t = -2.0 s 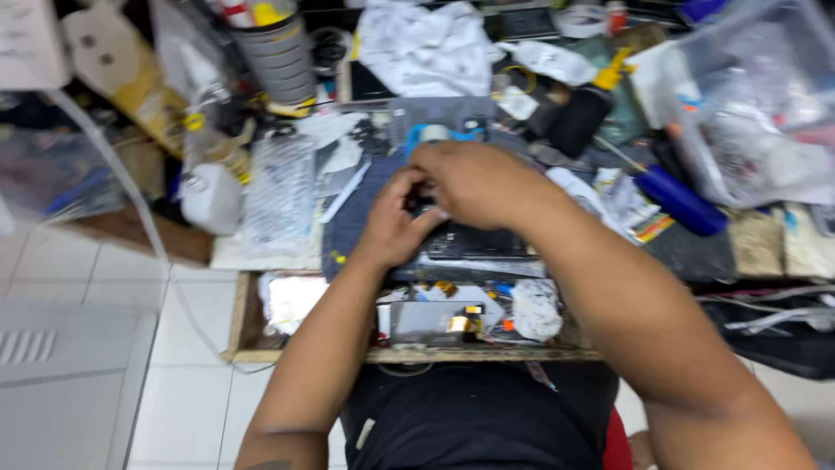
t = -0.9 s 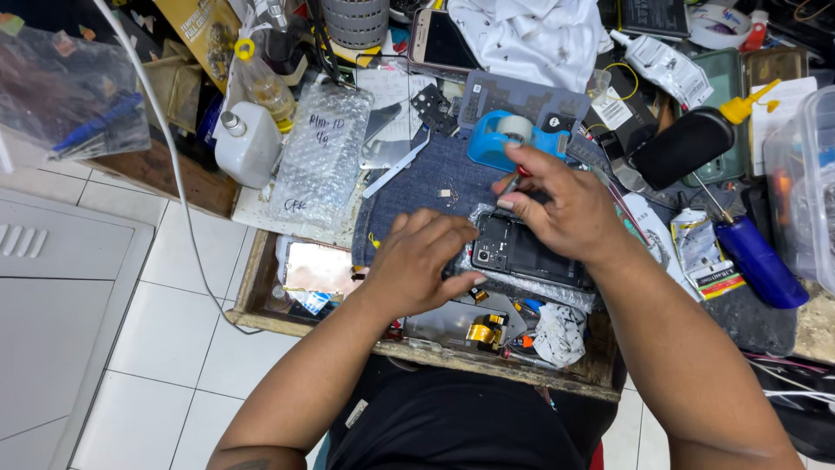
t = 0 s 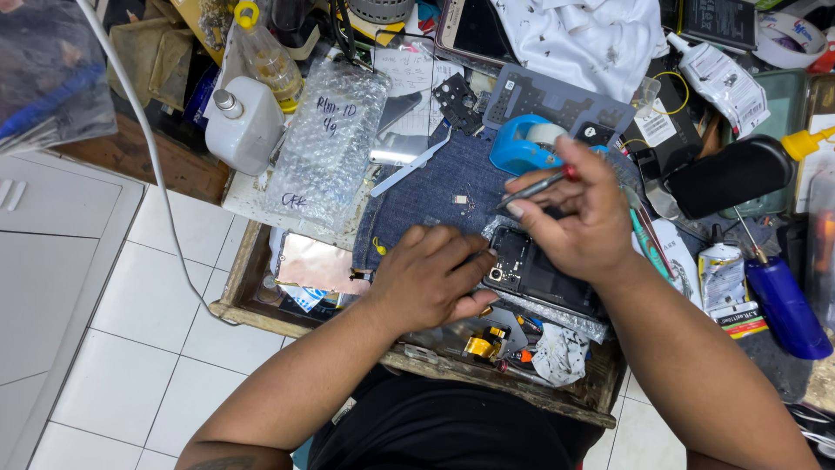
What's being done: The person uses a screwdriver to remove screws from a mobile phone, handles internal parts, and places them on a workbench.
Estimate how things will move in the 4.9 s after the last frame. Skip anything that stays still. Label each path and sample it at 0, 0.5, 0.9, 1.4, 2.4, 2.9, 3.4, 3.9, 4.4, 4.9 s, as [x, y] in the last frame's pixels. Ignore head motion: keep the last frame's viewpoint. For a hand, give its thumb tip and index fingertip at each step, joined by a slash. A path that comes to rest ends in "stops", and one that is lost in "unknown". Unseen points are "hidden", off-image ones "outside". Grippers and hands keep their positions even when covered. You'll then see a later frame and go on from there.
silver precision screwdriver with red cap: [539, 187] [519, 184] [528, 184] [696, 196] [787, 333] [770, 319] [781, 318] [683, 254] [626, 265] [625, 266]
left hand: [493, 298]/[491, 259] [492, 295]/[492, 256] [489, 297]/[491, 258] [459, 224]/[457, 229] [468, 198]/[472, 194] [479, 207]/[478, 199] [481, 207]/[477, 194] [512, 235]/[505, 215] [513, 249]/[521, 230] [518, 251]/[556, 220]
right hand: [519, 212]/[558, 149] [505, 204]/[537, 144] [510, 204]/[548, 143] [665, 207]/[771, 162] [773, 339]/outside [748, 317]/outside [761, 315]/outside [657, 259]/[769, 232] [599, 268]/[713, 250] [596, 269]/[703, 248]

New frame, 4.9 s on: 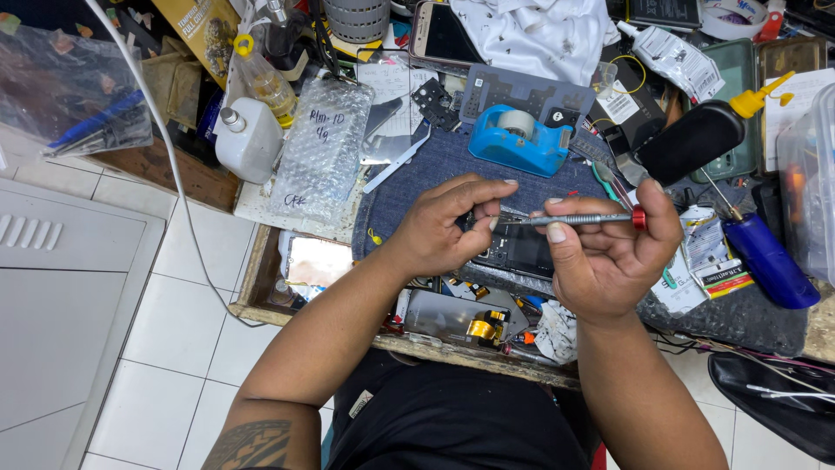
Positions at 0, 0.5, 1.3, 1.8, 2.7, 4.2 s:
silver precision screwdriver with red cap: [581, 219] [568, 225] [555, 223] [536, 194] [544, 192] hidden
left hand: [490, 223]/[515, 186] [496, 229]/[522, 179] [497, 227]/[526, 173] [476, 217]/[524, 157] [514, 218]/[532, 161] [440, 195]/[447, 189]
right hand: [558, 228]/[639, 191] [543, 234]/[621, 197] [535, 228]/[590, 194] [528, 208]/[544, 158] [519, 200]/[529, 185] [520, 207]/[522, 177]

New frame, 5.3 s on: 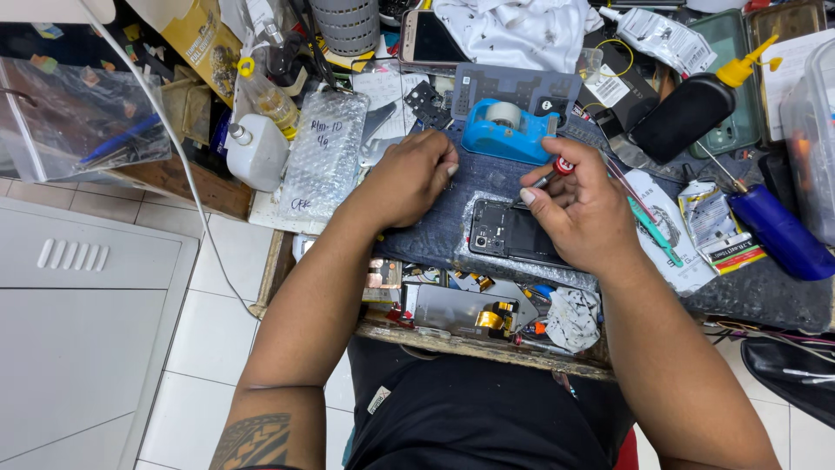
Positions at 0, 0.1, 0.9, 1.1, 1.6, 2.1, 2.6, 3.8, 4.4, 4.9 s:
silver precision screwdriver with red cap: [548, 178] [548, 177] [557, 217] [558, 219] [554, 194] [513, 187] [494, 191] [480, 179] [484, 185] [485, 189]
left hand: [452, 168]/[448, 162] [450, 171]/[445, 165] [468, 212]/[452, 191] [471, 213]/[452, 193] [483, 198]/[463, 184] [455, 214]/[476, 196] [455, 215]/[469, 197] [480, 206]/[478, 153] [475, 207]/[476, 141] [409, 178]/[413, 156]
right hand: [528, 193]/[549, 146] [530, 192]/[550, 147] [543, 225]/[603, 179] [543, 226]/[602, 184] [544, 199]/[587, 170] [499, 198]/[508, 162] [489, 203]/[480, 167] [470, 200]/[468, 146] [479, 200]/[478, 151] [476, 208]/[484, 154]

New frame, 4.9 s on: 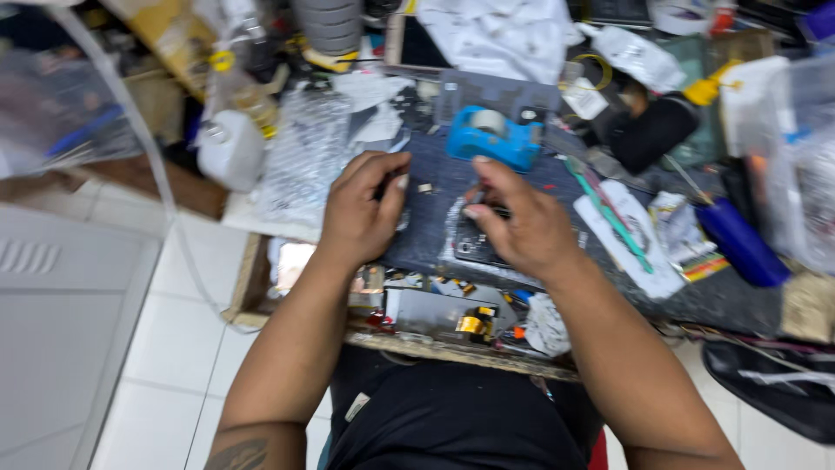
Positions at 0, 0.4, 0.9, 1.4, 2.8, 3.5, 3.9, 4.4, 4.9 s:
silver precision screwdriver with red cap: [478, 195] [509, 182] [654, 196] [649, 202] [664, 196] [609, 261] [576, 238] [525, 224] [518, 231]
left hand: [401, 181]/[405, 159] [414, 187]/[425, 181] [412, 190]/[410, 187] [436, 170]/[432, 165] [473, 209]/[469, 192] [499, 247]/[496, 230] [502, 238]/[498, 218] [476, 246]/[496, 214] [474, 250]/[495, 220]
right hand: [467, 213]/[478, 160] [490, 203]/[525, 143] [637, 203]/[711, 176] [631, 213]/[702, 185] [627, 210]/[707, 170] [578, 269]/[696, 246] [559, 245]/[634, 215] [516, 236]/[535, 191] [508, 244]/[522, 205]

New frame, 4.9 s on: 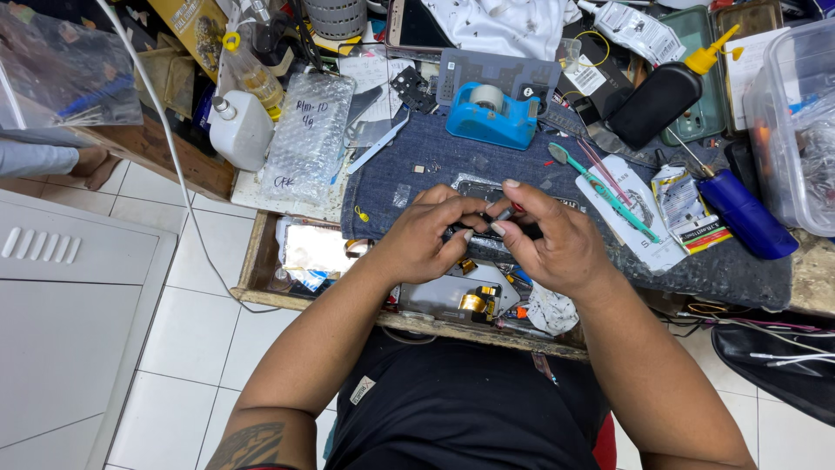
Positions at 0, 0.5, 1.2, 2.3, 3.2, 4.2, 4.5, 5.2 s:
silver precision screwdriver with red cap: [505, 214] [493, 206] [500, 206] [497, 223] [517, 216] [570, 182] [586, 212] [582, 218]
left hand: [465, 236]/[483, 205] [481, 234]/[487, 175] [484, 232]/[488, 171] [415, 156]/[423, 154] [423, 145]/[423, 135] [444, 125]/[440, 126] [430, 148]/[432, 143] [434, 150]/[434, 147]
right hand: [496, 228]/[506, 187] [494, 216]/[488, 173] [493, 225]/[506, 182] [487, 234]/[502, 201] [510, 226]/[535, 187] [562, 198]/[579, 178] [582, 225]/[625, 189] [574, 228]/[624, 188]

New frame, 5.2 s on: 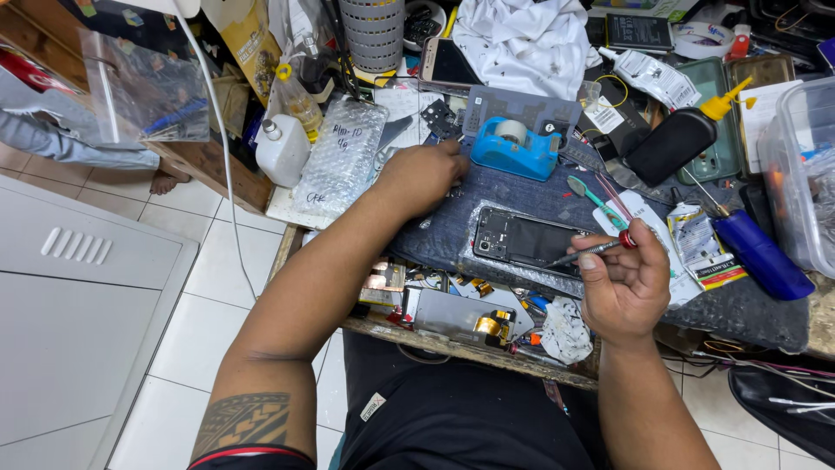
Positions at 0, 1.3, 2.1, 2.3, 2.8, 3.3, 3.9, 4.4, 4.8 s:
silver precision screwdriver with red cap: [595, 249] [581, 247] [531, 240] [535, 240] [537, 241] [520, 246] [512, 214] [504, 217] [491, 223]
left hand: [455, 180]/[455, 177] [428, 199]/[425, 194] [474, 240]/[486, 245] [470, 237]/[484, 243] [469, 228]/[483, 238] [470, 225]/[483, 233] [455, 243]/[482, 230] stops
right hand: [586, 259]/[635, 223] [574, 256]/[621, 224] [527, 252]/[586, 220] [530, 251]/[593, 222] [533, 250]/[593, 227] [514, 255]/[565, 240] [504, 221]/[526, 191] [497, 225]/[511, 197] [486, 230]/[495, 206]

